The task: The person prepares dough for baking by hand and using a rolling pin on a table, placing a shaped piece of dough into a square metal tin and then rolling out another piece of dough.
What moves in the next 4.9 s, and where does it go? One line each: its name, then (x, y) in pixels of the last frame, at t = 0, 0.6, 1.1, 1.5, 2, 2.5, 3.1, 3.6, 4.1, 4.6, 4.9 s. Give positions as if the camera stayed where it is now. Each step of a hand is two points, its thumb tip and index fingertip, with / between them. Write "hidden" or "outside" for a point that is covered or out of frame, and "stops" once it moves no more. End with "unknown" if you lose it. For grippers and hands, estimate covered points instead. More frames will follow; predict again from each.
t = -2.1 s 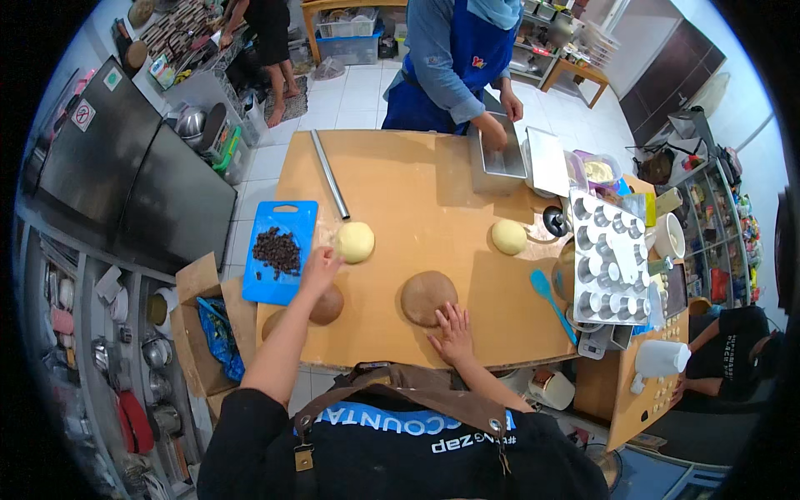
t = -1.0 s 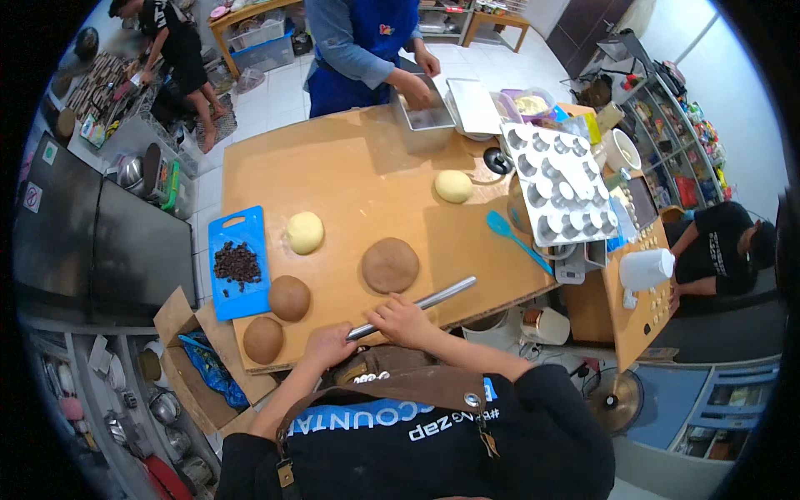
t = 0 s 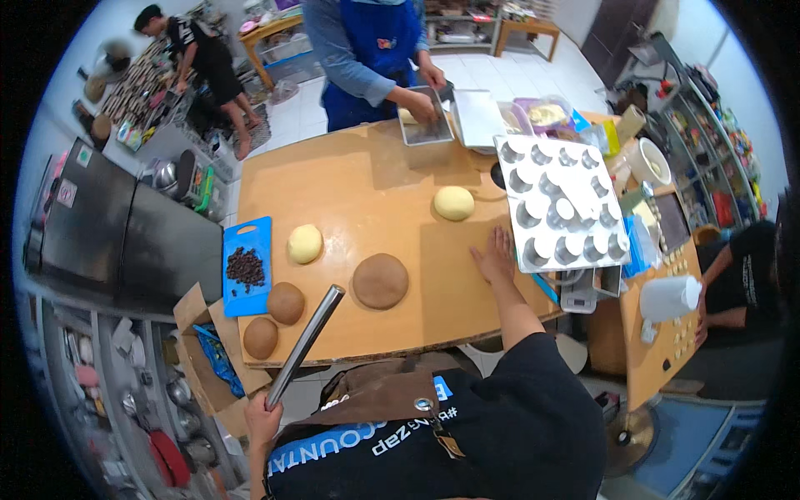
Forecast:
steel rolling pin: (304, 346) (382, 248) (399, 309) (363, 300) (370, 296) (376, 279) (382, 303) (383, 309) (384, 318) (388, 332) (382, 291)
left hand: (278, 403)/(271, 402) (398, 344)/(387, 350) (358, 343)/(345, 336) (327, 314)/(315, 307) (352, 304)/(336, 296) (352, 260)/(337, 238) (360, 304)/(347, 282) (364, 300)/(350, 274) (363, 304)/(351, 283) (370, 342)/(359, 317) (364, 302)/(353, 277)
right hand: (473, 245)/(498, 222) (366, 270)/(362, 265) (712, 116)/(681, 121) (363, 320)/(356, 283) (427, 304)/(436, 291) (411, 266)/(419, 235) (420, 297)/(429, 271) (427, 293)/(441, 266) (423, 304)/(433, 280) (437, 330)/(435, 315) (428, 290)/(430, 269)

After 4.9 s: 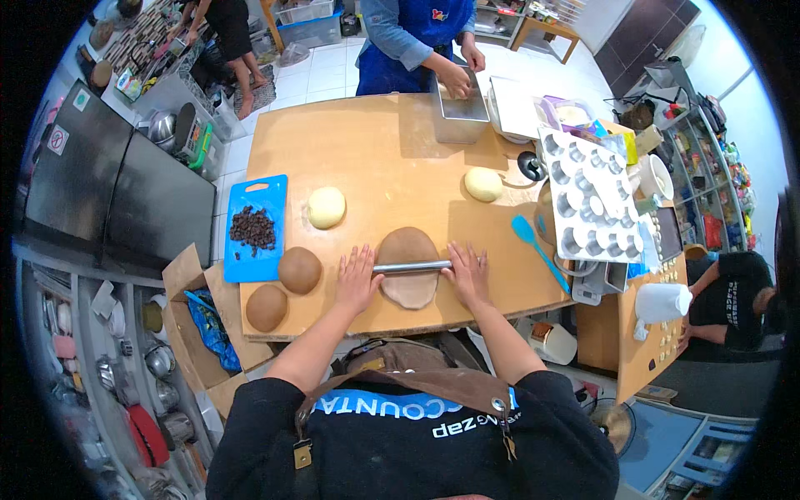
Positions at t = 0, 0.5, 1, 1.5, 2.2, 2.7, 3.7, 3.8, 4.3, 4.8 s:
steel rolling pin: (412, 266) (414, 234) (413, 226) (412, 212) (409, 248) (409, 265) (405, 286) (406, 289) (408, 298) (408, 305)
large piece of brown dough: (408, 267) (407, 252) (408, 248) (408, 241) (409, 244) (407, 249) (406, 252) (406, 253) (407, 257) (405, 260)
left hand: (382, 277)/(373, 250) (375, 209)/(364, 186) (385, 217)/(377, 196) (384, 189)/(375, 170) (384, 238)/(376, 215) (380, 253)/(370, 230) (372, 257)/(366, 234) (373, 261)/(366, 239) (375, 290)/(370, 265) (374, 318)/(368, 292)
right hand: (448, 268)/(452, 248) (440, 203)/(450, 180) (445, 212)/(448, 191) (438, 194)/(445, 185) (444, 255)/(449, 228) (439, 260)/(449, 238) (435, 264)/(451, 237) (435, 270)/(452, 241) (442, 291)/(455, 268) (445, 311)/(450, 292)

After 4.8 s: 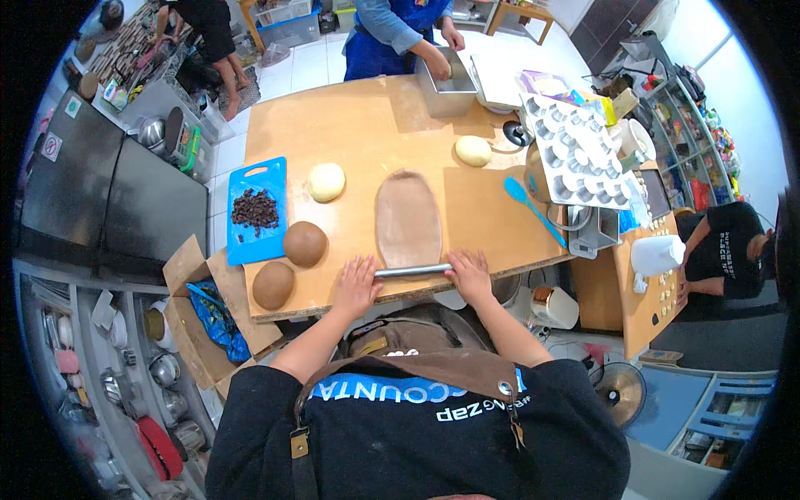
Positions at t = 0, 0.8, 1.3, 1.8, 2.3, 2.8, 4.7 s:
steel rolling pin: (412, 270) (413, 219) (416, 218) (412, 199) (413, 195) (422, 195) (394, 223)
left hand: (380, 287)/(373, 261) (379, 187)/(370, 167) (385, 209)/(375, 188) (377, 163)/(370, 145) (383, 176)/(376, 159) (452, 176)/(449, 158) (404, 216)/(405, 191)
right hand: (449, 273)/(451, 254) (441, 179)/(449, 159) (445, 205)/(447, 186) (438, 162)/(440, 142) (435, 183)/(437, 163) (424, 230)/(430, 217) (401, 273)/(405, 253)

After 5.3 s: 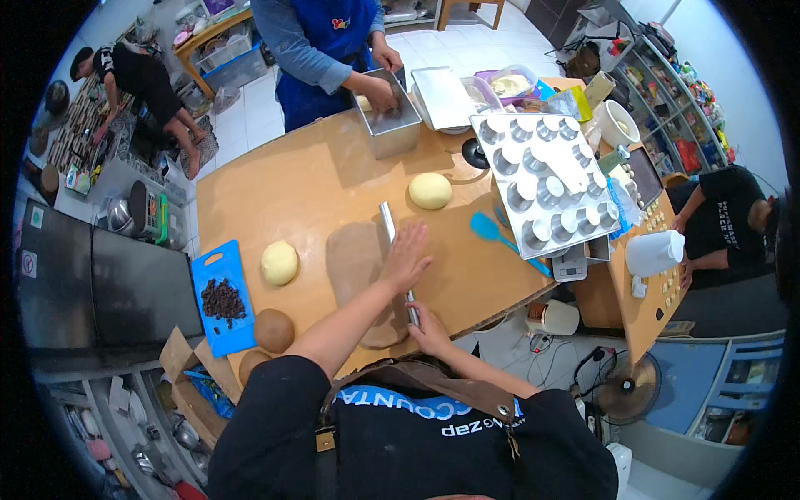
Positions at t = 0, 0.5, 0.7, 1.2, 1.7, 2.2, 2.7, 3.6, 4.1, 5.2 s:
steel rolling pin: (401, 266) (476, 245) stops
large piece of brown dough: (362, 278) (369, 282) (369, 282) (372, 290) (375, 321) (377, 351) (368, 256) (378, 269) stops
left hand: (429, 262)/(421, 231) (390, 322)/(376, 292) (379, 297)/(362, 267) (356, 251)/(341, 238) (350, 307)/(351, 295) (335, 299)/(339, 286) (367, 303)/(365, 299) (382, 349)/(374, 316) unknown
right hand: (411, 328)/(409, 305) (467, 305)/(470, 283) (462, 290)/(470, 265) (373, 244)/(373, 229) (402, 291)/(389, 284) (422, 280)/(404, 266) (415, 289)/(406, 288) (420, 333)/(419, 309) (414, 329)/(419, 305) (407, 336)/(412, 314)

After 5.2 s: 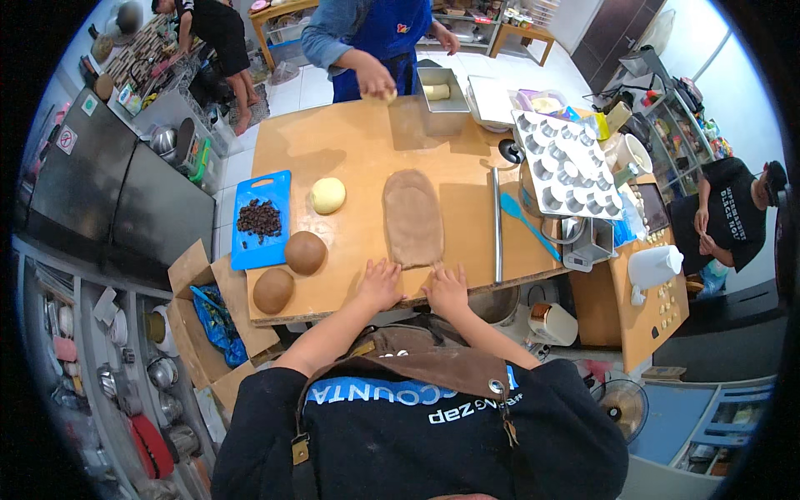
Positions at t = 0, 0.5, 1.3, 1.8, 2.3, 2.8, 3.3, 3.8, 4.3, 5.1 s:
left hand: (403, 297)/(398, 263) (411, 301)/(407, 266) (412, 310)/(405, 273) (412, 308)/(405, 271) (406, 309)/(399, 271) (408, 310)/(399, 271) (410, 308)/(400, 271) (414, 305)/(405, 271) (409, 309)/(402, 274) (411, 280)/(402, 245)
right hand: (426, 287)/(434, 268) (420, 288)/(426, 270) (414, 293)/(414, 276) (411, 292)/(414, 272) (404, 293)/(409, 269) (415, 296)/(421, 270) (420, 296)/(427, 271) (419, 294)/(426, 271) (410, 296)/(412, 273) (429, 277)/(439, 246)

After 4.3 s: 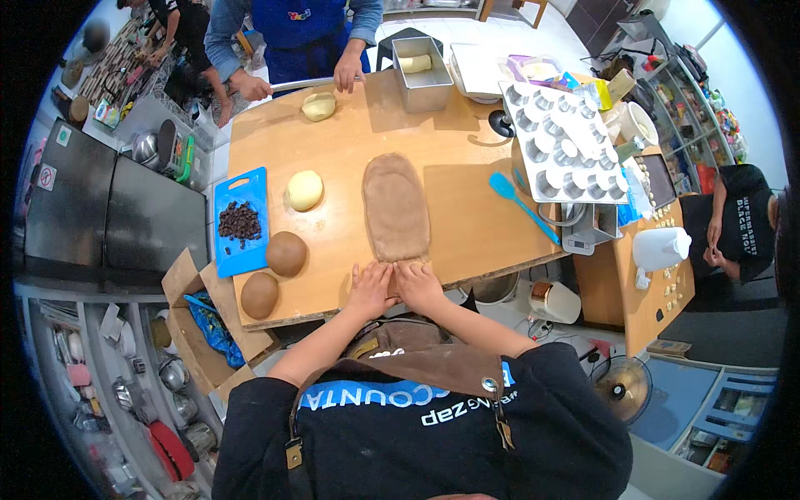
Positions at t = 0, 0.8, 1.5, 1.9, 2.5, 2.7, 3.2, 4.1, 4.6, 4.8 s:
left hand: (398, 303)/(388, 266) (397, 274)/(384, 238) (398, 220)/(382, 194) (389, 193)/(368, 173) (376, 170)/(368, 165) (374, 165)/(363, 153) (385, 177)/(380, 156) (390, 208)/(371, 181) (401, 282)/(388, 246) (395, 288)/(385, 253)
right hand: (397, 291)/(397, 266) (415, 271)/(423, 237) (399, 220)/(406, 188) (402, 186)/(406, 166) (406, 166)/(411, 157) (406, 161)/(410, 149) (388, 177)/(396, 154) (404, 204)/(414, 175) (410, 265)/(419, 230) (407, 276)/(411, 242)

